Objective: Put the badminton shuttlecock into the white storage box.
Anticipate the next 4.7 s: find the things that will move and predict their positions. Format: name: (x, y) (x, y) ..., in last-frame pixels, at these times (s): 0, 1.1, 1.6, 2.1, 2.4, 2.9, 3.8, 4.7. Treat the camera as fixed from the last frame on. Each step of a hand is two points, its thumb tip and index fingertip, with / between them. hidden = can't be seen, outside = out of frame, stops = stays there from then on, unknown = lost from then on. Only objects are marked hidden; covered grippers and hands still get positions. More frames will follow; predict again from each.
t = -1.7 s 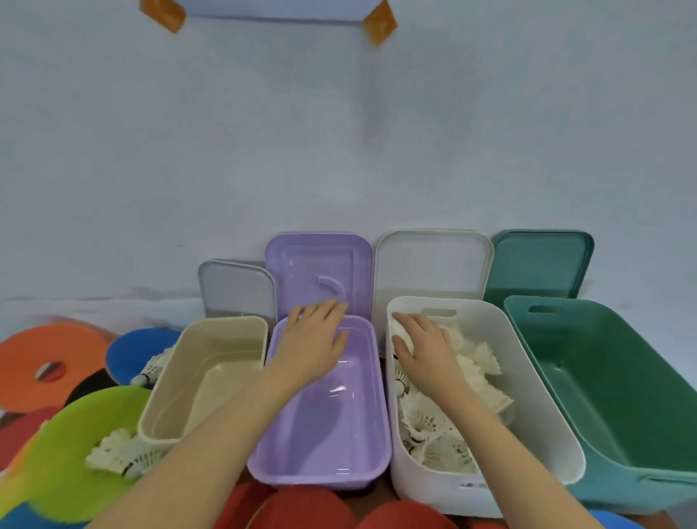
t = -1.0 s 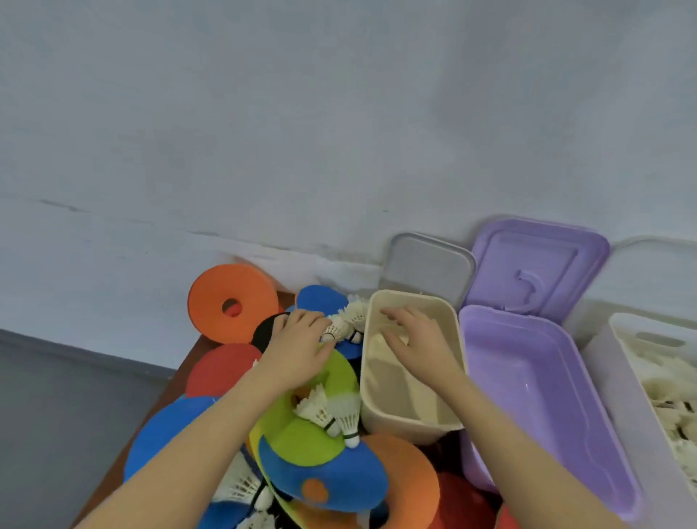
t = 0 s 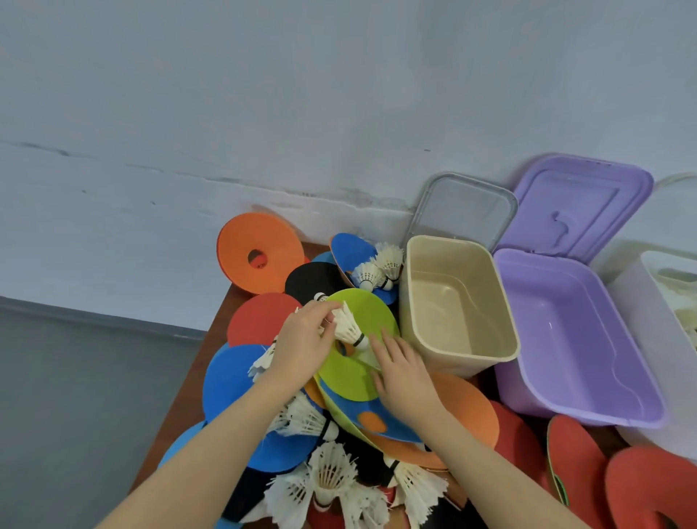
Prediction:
white feather shuttlecock: (347, 326) (378, 289) (674, 323) outside outside outside hidden hidden
white feather shuttlecock: (370, 356) (408, 329) outside outside outside hidden hidden hidden
white feather shuttlecock: (330, 471) (330, 471) (330, 471) (330, 471) (330, 471) (330, 471) hidden (363, 510)
white feather shuttlecock: (417, 488) (417, 488) (417, 488) (417, 488) (417, 488) (417, 488) (417, 488) (468, 527)
left hand: (332, 320)/(343, 302) (363, 288)/(374, 265) (655, 317)/(680, 299) outside outside/(690, 335) outside (373, 495)/(350, 432) (382, 527)/(377, 509)
right hand: (374, 384)/(373, 344) (418, 347)/(415, 314) outside outside outside outside (466, 499)/(485, 480) outside/(491, 510)

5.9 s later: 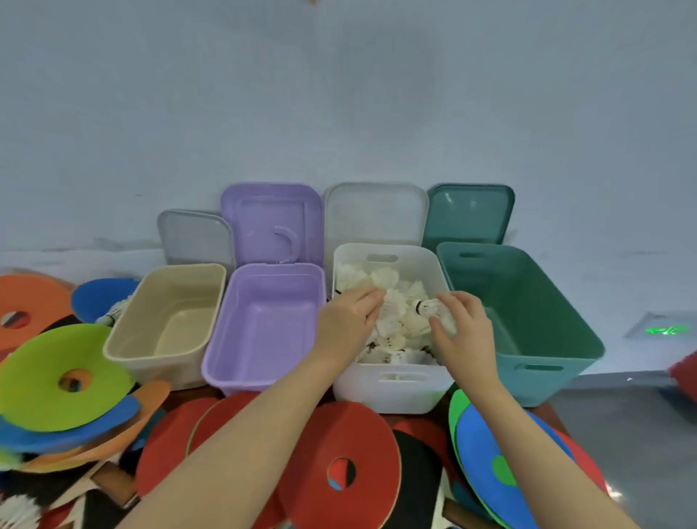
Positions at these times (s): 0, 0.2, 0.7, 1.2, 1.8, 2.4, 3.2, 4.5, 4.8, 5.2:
white feather shuttlecock: (436, 313) (416, 325) hidden hidden hidden hidden hidden hidden hidden hidden
white feather shuttlecock: hidden hidden hidden outside outside outside outside (380, 303) (383, 340) (383, 340)
white feather shuttlecock: (16, 514) (16, 514) (16, 514) (16, 514) (16, 514) outside outside (438, 315) (420, 339) hidden
left hand: (381, 305)/(384, 303) (403, 341)/(398, 331) (357, 340)/(355, 324) (150, 394)/(164, 369) outside outside outside (382, 311)/(378, 312) (364, 315)/(356, 314) (364, 334)/(360, 312)
right hand: (435, 319)/(438, 298) (416, 339)/(416, 319) (404, 335)/(406, 317) (220, 376)/(225, 356) outside outside/(0, 526) outside/(40, 504) (424, 314)/(429, 293) (413, 337)/(406, 320) (400, 348)/(398, 327)

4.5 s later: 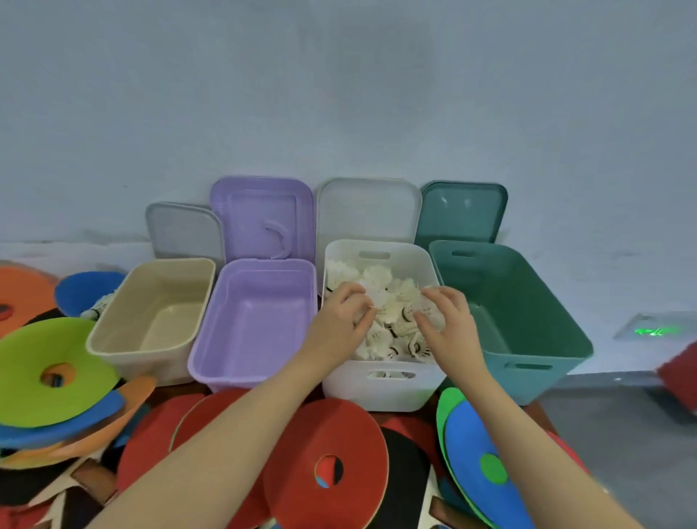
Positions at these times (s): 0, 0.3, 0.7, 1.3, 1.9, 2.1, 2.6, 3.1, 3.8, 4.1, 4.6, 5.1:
white feather shuttlecock: (370, 300) (372, 337) (372, 337) hidden hidden hidden hidden hidden hidden hidden hidden hidden
white feather shuttlecock: (428, 313) (410, 336) hidden hidden hidden hidden hidden hidden hidden hidden hidden hidden
white feather shuttlecock: outside outside outside outside outside outside outside outside outside outside outside (240, 308)
white feather shuttlecock: outside outside outside outside outside outside outside outside outside outside (86, 425) (298, 317)
left hand: (372, 308)/(368, 309) (354, 312)/(346, 311) (354, 331)/(351, 309) (246, 329)/(242, 323) outside/(20, 352) outside outside outside outside outside outside (227, 317)/(235, 301)
right hand: (414, 311)/(419, 290) (403, 335)/(396, 317) (390, 345)/(388, 325) (302, 331)/(297, 314) (62, 381)/(69, 365) outside/(2, 391) outside outside outside outside (51, 457)/(67, 407) (287, 335)/(295, 305)

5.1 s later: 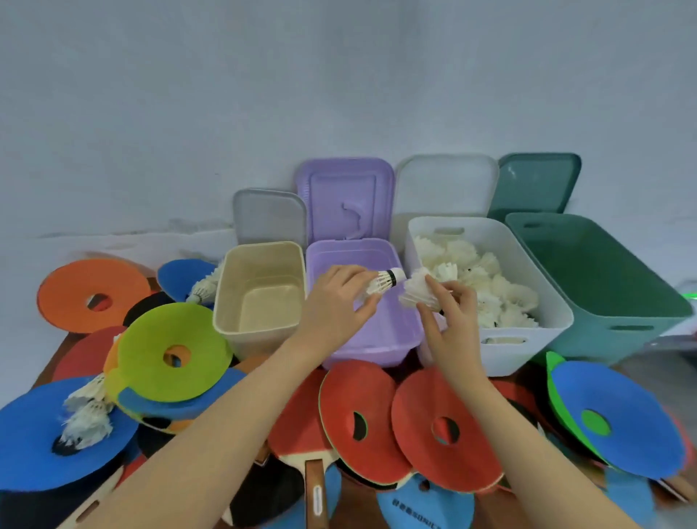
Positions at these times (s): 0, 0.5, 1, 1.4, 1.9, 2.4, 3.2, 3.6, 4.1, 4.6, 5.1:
white feather shuttlecock: (383, 281) (456, 230) (447, 239) (455, 226) hidden hidden hidden hidden hidden hidden hidden
white feather shuttlecock: (423, 289) (490, 234) (469, 246) hidden hidden hidden hidden hidden hidden hidden hidden
white feather shuttlecock: (89, 394) hidden hidden hidden hidden hidden (99, 383) (108, 385) (76, 353) (156, 305) (322, 310)
white feather shuttlecock: (118, 346) (118, 346) (118, 346) (118, 346) (118, 346) (118, 346) (118, 346) (114, 351) (80, 312) (202, 302) (364, 321)
left hand: (375, 290)/(374, 275) (454, 237)/(447, 231) (449, 239)/(442, 239) (454, 218)/(439, 212) (366, 249)/(354, 248) (178, 285)/(183, 278) (89, 372)/(95, 364) (104, 382)/(114, 361) (72, 356)/(78, 327) (153, 315)/(163, 283) (325, 324)/(331, 289)
right hand: (425, 305)/(429, 276) (494, 241)/(497, 223) (472, 248)/(472, 244) (477, 232)/(475, 222) (408, 253)/(398, 246) (236, 281)/(237, 277) (108, 325)/(110, 312) (109, 330)/(118, 327) (94, 298)/(86, 301) (209, 295)/(212, 297) (378, 315)/(374, 311)

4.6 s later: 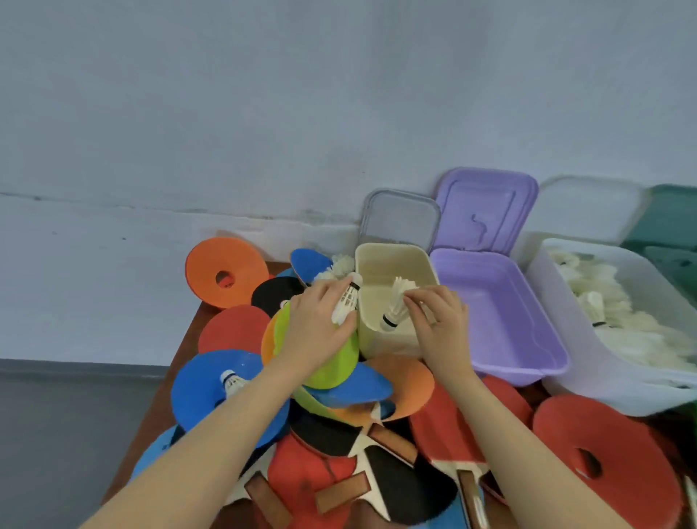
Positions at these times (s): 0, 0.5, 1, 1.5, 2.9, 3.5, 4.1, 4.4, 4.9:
white feather shuttlecock: (346, 299) (515, 328) (589, 289) (626, 274) hidden hidden hidden hidden hidden
white feather shuttlecock: (397, 303) (552, 346) (640, 293) (654, 294) hidden hidden hidden hidden hidden
white feather shuttlecock: (234, 383) (234, 383) (234, 383) (234, 383) (234, 383) (243, 385) (252, 387) (231, 332) (253, 279)
left hand: (354, 310)/(350, 278) (526, 345)/(519, 308) (604, 298)/(593, 272) (631, 284)/(624, 259) (501, 344)/(478, 325) (311, 368)/(305, 344) (258, 380)/(257, 370) (239, 338)/(240, 330) (257, 290)/(262, 289)
right hand: (408, 298)/(403, 299) (568, 342)/(560, 337) (661, 292)/(654, 290) (663, 295)/(654, 286) (539, 342)/(528, 313) (375, 351)/(366, 329) (313, 301)/(307, 288) (309, 295)/(307, 282) (307, 279)/(312, 280)

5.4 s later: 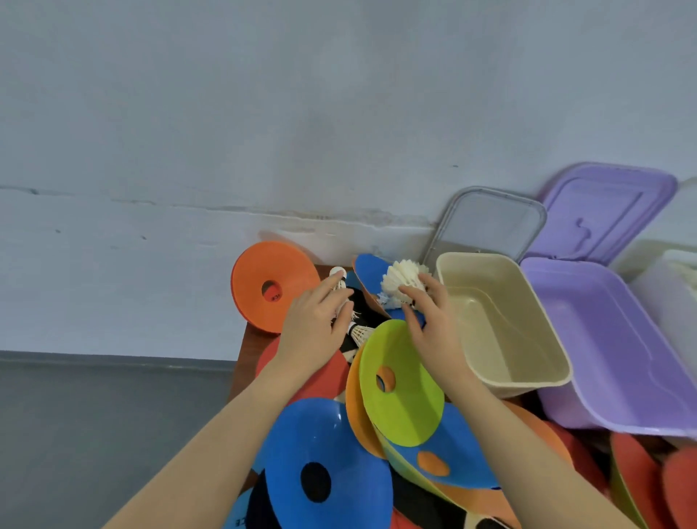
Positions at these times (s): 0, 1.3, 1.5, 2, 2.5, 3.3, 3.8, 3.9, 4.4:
white feather shuttlecock: (340, 285) outside outside hidden hidden hidden hidden hidden hidden
white feather shuttlecock: (404, 280) outside outside outside hidden hidden hidden hidden hidden
left hand: (348, 303)/(351, 294) outside outside outside outside (631, 364)/(583, 331) (451, 350)/(446, 316) (439, 339)/(434, 306) (372, 282)/(370, 259)
right hand: (406, 306)/(400, 290) outside outside outside outside (659, 352)/(633, 329) (517, 342)/(501, 321) (502, 330)/(485, 309) (407, 280)/(405, 263)

